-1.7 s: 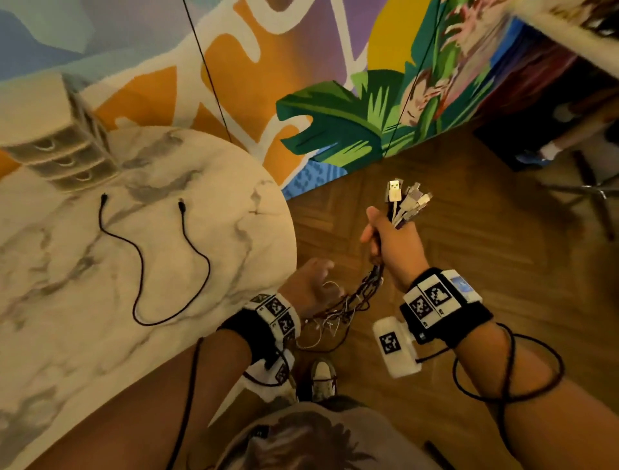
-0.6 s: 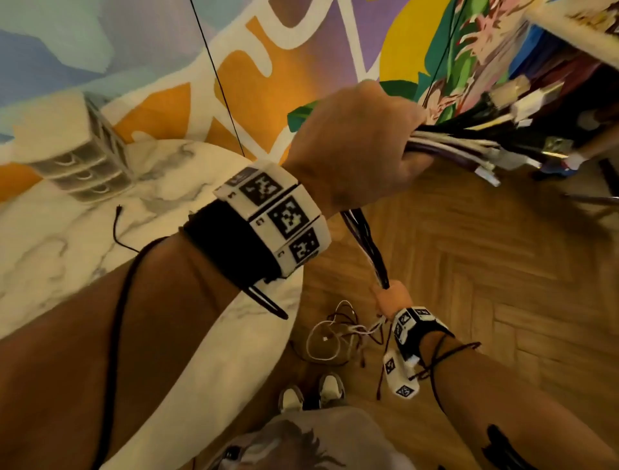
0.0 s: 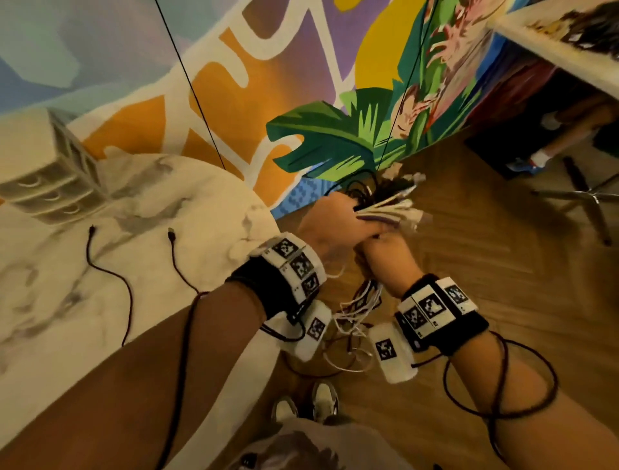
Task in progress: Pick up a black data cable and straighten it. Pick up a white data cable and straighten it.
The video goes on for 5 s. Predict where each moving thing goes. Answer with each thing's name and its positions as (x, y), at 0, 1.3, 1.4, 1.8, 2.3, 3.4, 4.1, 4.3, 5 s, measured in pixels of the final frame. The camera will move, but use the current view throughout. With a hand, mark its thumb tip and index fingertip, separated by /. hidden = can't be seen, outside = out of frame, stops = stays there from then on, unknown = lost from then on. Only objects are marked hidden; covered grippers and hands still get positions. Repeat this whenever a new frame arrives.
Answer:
bundle of black and white data cables: (371, 208) (347, 208) (345, 229) (334, 227) (336, 214) (331, 242) (300, 312) (314, 293) (308, 267)
single black data cable: (128, 325) (128, 325) (128, 325) (128, 325) (128, 325) (128, 325) (128, 325) (128, 325) (85, 327)
left hand: (391, 221)/(360, 232) (359, 173)/(353, 165) (355, 192)/(350, 185) (338, 202)/(329, 202) (312, 146)/(305, 173) (331, 201)/(313, 211) (330, 226)/(329, 223) (241, 245)/(227, 254) (184, 298)/(168, 301)
right hand: (354, 238)/(355, 246) (345, 280)/(340, 253) (353, 273)/(340, 235) (319, 231)/(322, 243) (390, 259)/(392, 274) (318, 211)/(314, 233) (292, 264)/(288, 266) (288, 253)/(306, 263) (285, 269)/(302, 284)

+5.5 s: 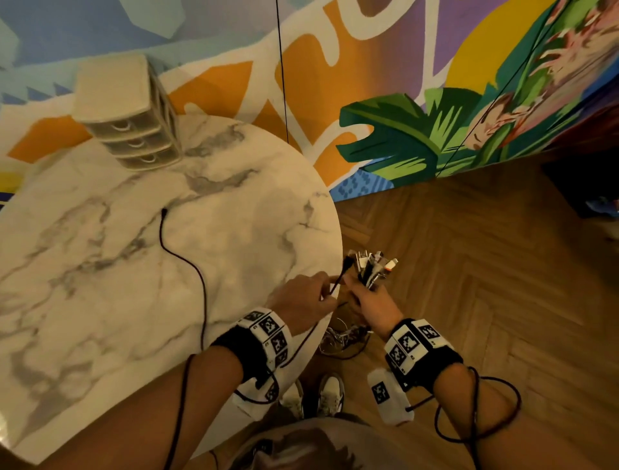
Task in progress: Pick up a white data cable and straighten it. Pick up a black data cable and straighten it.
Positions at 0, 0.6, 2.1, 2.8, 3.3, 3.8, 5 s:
bundle of black and white data cables: (368, 281) (358, 280) (362, 268) (422, 303) (439, 283) (415, 268) (420, 250)
single black data cable: (204, 334) (213, 330) (309, 379) (397, 347) hidden hidden hidden
left hand: (333, 297)/(325, 294) (338, 254)/(341, 252) (312, 245)/(307, 249) (375, 313)/(374, 341) (452, 304)/(464, 288) (462, 203)/(434, 221) (446, 217)/(432, 227)
right hand: (345, 274)/(339, 291) (332, 275)/(335, 293) (331, 255)/(331, 281) (420, 234)/(399, 262) (431, 232)/(443, 272) (377, 277)/(401, 284) (385, 262)/(407, 274)

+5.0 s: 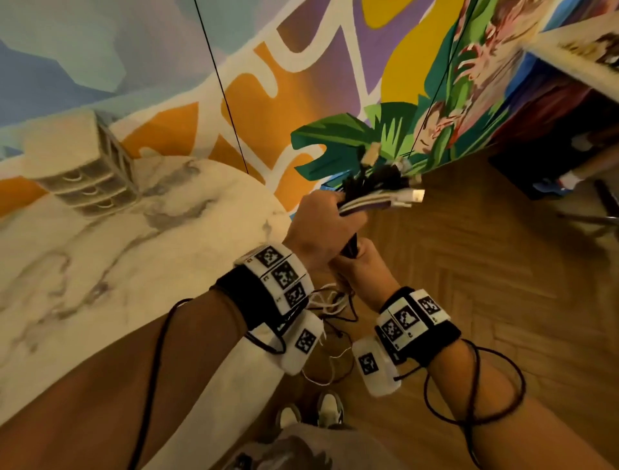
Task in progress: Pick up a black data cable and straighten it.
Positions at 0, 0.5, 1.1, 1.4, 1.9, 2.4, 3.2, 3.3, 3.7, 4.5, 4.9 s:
bundle of black and white data cables: (350, 244) (364, 203) (349, 165) (351, 157) (364, 194) (354, 215) (338, 242) (336, 240) (283, 246) (225, 283) (206, 282)
left hand: (365, 211)/(356, 222) (376, 132)/(367, 149) (354, 61)/(351, 79) (353, 56)/(350, 70) (373, 121)/(374, 114) (356, 186)/(350, 185) (351, 171)/(337, 207) (350, 175)/(336, 209) (303, 188)/(280, 201) (224, 218)/(219, 216) (209, 230)/(198, 212)
right hand: (325, 260)/(343, 268) (366, 295)/(371, 308) (391, 295)/(391, 298) (404, 296)/(406, 300) (394, 315)/(402, 294) (337, 223)/(346, 244) (321, 261)/(319, 248) (316, 248)/(321, 260) (292, 263)/(277, 249) (134, 165)/(128, 200) (89, 205)/(144, 227)

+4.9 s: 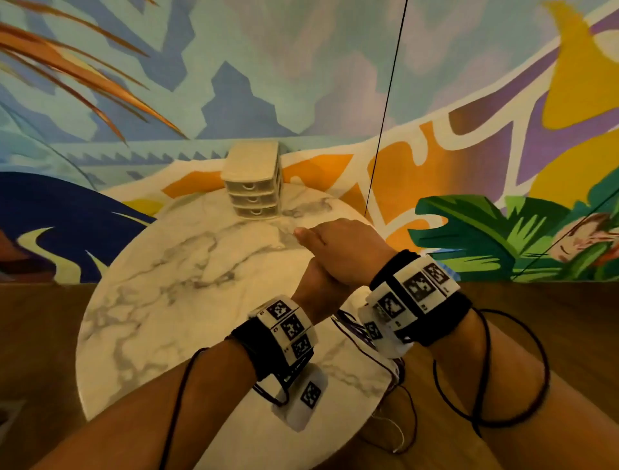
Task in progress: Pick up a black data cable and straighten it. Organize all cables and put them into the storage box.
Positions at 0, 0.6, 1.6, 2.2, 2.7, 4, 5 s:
bundle of black and white data cables: (346, 320) (274, 305) (267, 322) (269, 296) (272, 256) (263, 248) (255, 236)
left hand: (360, 275)/(360, 257) (286, 267)/(283, 265) (289, 274)/(276, 252) (281, 245)/(275, 247) (265, 194)/(259, 206) (244, 284)/(246, 280) (250, 211)/(250, 214)
right hand: (296, 227)/(316, 254) (236, 202)/(226, 226) (236, 233)/(233, 255) (278, 211)/(259, 213) (266, 261)/(275, 267) (283, 257)/(301, 277) (259, 255)/(268, 271)

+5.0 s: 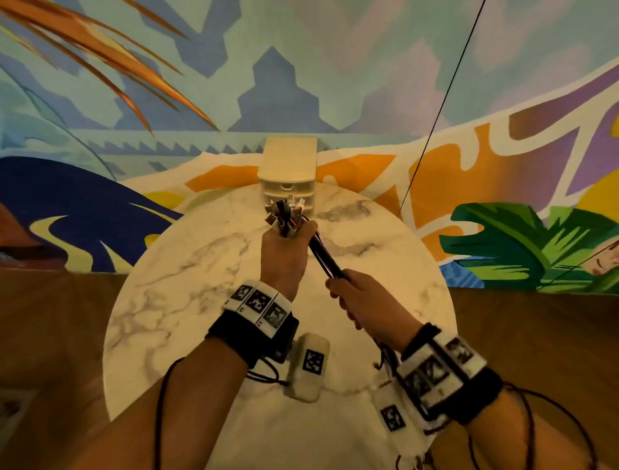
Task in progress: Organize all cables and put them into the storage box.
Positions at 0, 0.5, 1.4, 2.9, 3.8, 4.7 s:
bundle of black and white data cables: (322, 256) (334, 235) (334, 222) (353, 286) (336, 262) (321, 272)
left hand: (314, 225)/(317, 229) (339, 210)/(335, 228) (343, 225)/(332, 248) (344, 219)/(341, 237) (337, 208)/(323, 232) (318, 218)/(309, 243)
right hand: (326, 278)/(339, 299) (318, 254)/(338, 292) (306, 286)/(341, 289) (342, 294)/(352, 295) (372, 296)/(389, 327) (366, 318)/(382, 344)

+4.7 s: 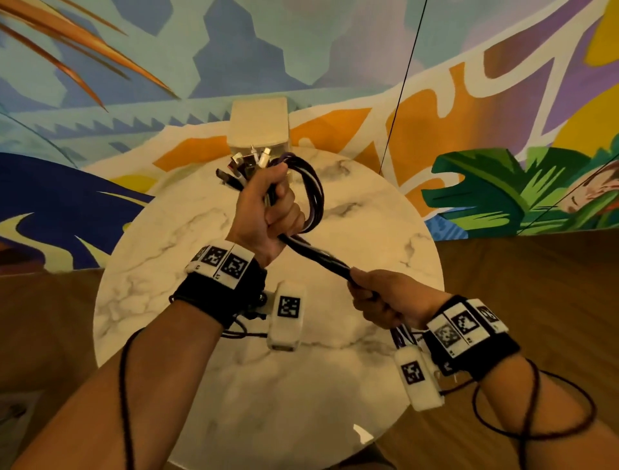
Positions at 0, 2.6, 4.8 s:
bundle of black and white data cables: (298, 228) (302, 207) (284, 213)
left hand: (288, 172)/(280, 197) (326, 177)/(322, 192) (242, 144)/(244, 166)
right hand: (349, 269)/(367, 292) (280, 260)/(298, 271) (289, 231)/(292, 234)

